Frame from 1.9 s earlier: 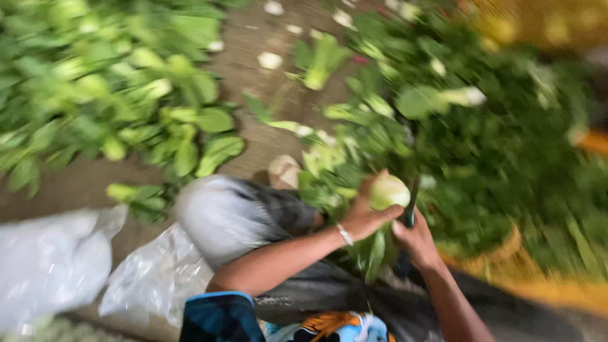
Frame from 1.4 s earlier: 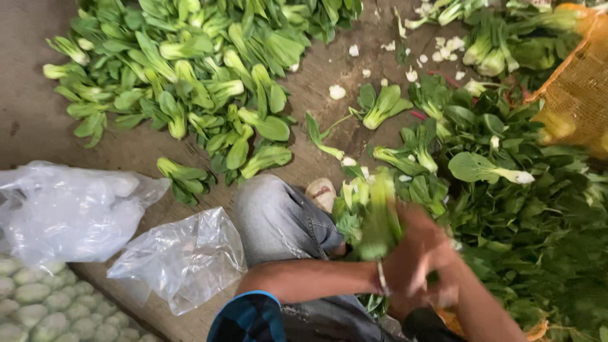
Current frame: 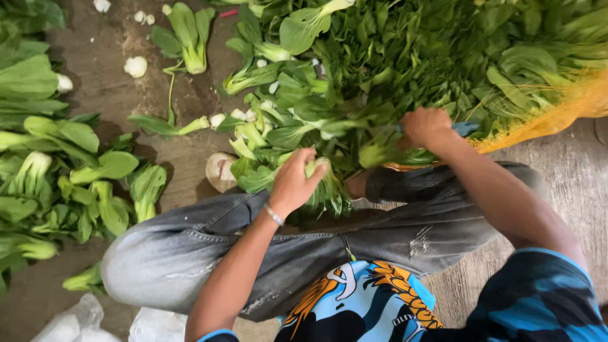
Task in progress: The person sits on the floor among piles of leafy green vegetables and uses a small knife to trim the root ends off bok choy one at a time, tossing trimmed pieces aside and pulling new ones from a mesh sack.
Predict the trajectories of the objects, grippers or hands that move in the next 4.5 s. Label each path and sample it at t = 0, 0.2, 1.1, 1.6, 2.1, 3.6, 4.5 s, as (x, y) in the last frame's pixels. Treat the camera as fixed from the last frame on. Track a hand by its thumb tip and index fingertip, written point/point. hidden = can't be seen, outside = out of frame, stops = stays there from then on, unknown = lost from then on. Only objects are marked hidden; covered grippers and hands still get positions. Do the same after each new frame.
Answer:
small knife with blue handle: (404, 130) (395, 127) (327, 161) (318, 168) (332, 161) (360, 132) (285, 15)
bok choy head: (385, 152) (381, 137) (292, 151) (301, 163) (308, 168) (332, 162) hidden
left hand: (324, 169)/(313, 154) (339, 188)/(327, 172) (314, 154)/(272, 118) (315, 172)/(296, 131) (322, 182)/(305, 139) (335, 159)/(332, 139) (307, 189)/(302, 169)
right hand: (402, 148)/(415, 130) (392, 140)/(404, 125) (332, 171)/(342, 146) (321, 182)/(325, 160) (339, 170)/(345, 153) (352, 166)/(346, 137) (279, 39)/(272, 28)

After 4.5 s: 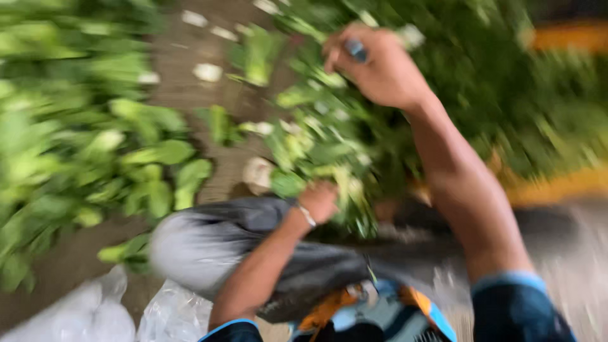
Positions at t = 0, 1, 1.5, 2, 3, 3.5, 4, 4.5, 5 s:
small knife with blue handle: (356, 49) (436, 153) (375, 181) (348, 179) (377, 166) (324, 152) (400, 137) (436, 164) (431, 171)
bok choy head: hidden (399, 168) (311, 149) (334, 178) (360, 179) hidden hidden hidden hidden
left hand: (337, 211)/(335, 190) (359, 226)/(351, 209) (327, 147)/(314, 134) (349, 182)/(342, 162) (369, 189)/(367, 163) (351, 244)/(352, 206) (348, 233)/(346, 206) stops
right hand: (348, 68)/(342, 59) (419, 163)/(421, 157) (374, 192)/(377, 168) (349, 193)/(356, 174) (366, 191)/(384, 168) (316, 171)/(332, 144) (391, 153)/(402, 128) (446, 168)/(443, 158) (440, 176)/(438, 166)

